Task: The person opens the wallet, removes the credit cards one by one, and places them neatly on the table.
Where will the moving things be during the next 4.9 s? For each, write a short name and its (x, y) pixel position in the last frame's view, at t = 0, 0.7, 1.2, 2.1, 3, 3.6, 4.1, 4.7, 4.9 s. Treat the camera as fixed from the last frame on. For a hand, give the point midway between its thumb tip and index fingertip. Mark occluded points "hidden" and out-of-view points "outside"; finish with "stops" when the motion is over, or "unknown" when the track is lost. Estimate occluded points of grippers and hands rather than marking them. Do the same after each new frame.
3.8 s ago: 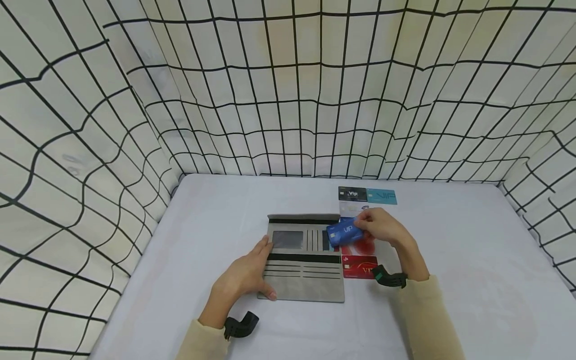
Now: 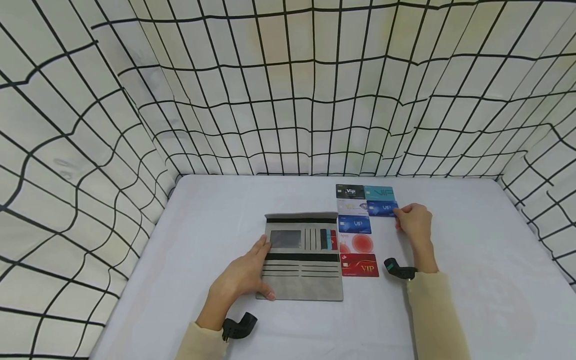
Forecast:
right hand: (385, 212) (386, 211) (387, 207) (381, 199) (374, 199) (371, 200) (366, 201) (354, 205) (352, 206)

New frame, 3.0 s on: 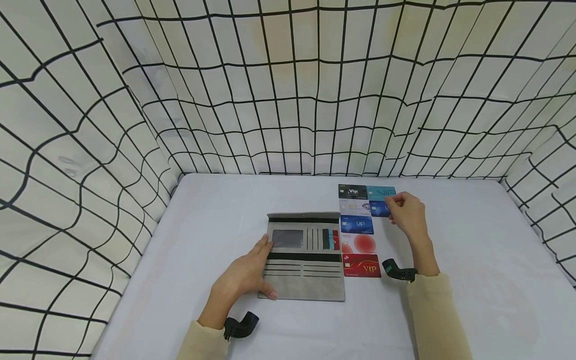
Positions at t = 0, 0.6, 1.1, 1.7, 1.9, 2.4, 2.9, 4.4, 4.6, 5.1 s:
right hand: (376, 200) (374, 200) (368, 201) (357, 205) (355, 206) (346, 210) (337, 214) (316, 232) stops

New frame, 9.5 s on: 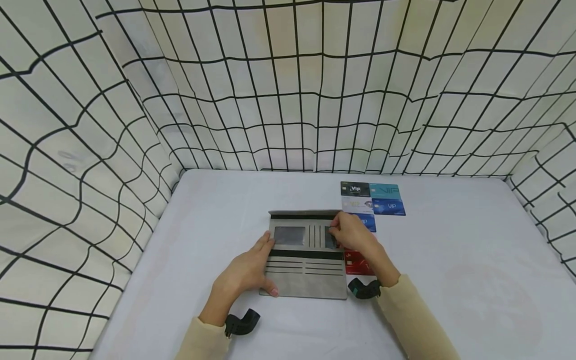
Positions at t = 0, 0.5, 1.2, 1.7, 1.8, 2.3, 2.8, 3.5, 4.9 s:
plain black card: (330, 238) (331, 238) (336, 237) (339, 237) (339, 237) (344, 237) (359, 224) (396, 219) (393, 224)
right hand: (319, 229) (319, 228) (331, 230) (335, 229) (336, 229) (344, 231) (359, 220) (396, 212) (394, 213)

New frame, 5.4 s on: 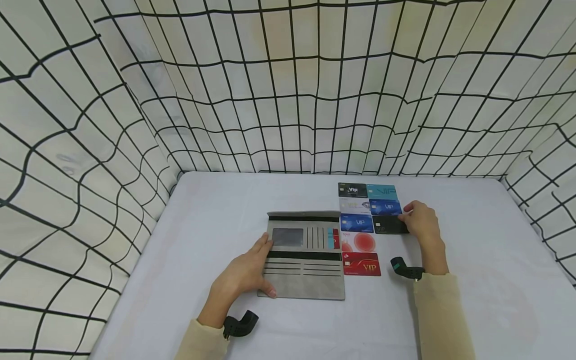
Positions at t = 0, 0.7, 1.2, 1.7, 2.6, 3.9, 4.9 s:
right hand: (390, 213) (390, 214) (380, 199) (372, 198) (366, 199) stops

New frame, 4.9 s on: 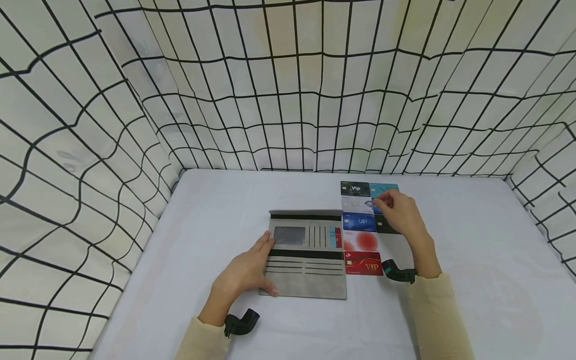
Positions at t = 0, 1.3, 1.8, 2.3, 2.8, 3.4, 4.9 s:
light blue card: (333, 237) (333, 237) (333, 237) (333, 237) (333, 238) (334, 238) (346, 236)
right hand: (365, 201) (335, 219) (321, 232) (319, 235) (321, 230) (322, 228) (342, 229)

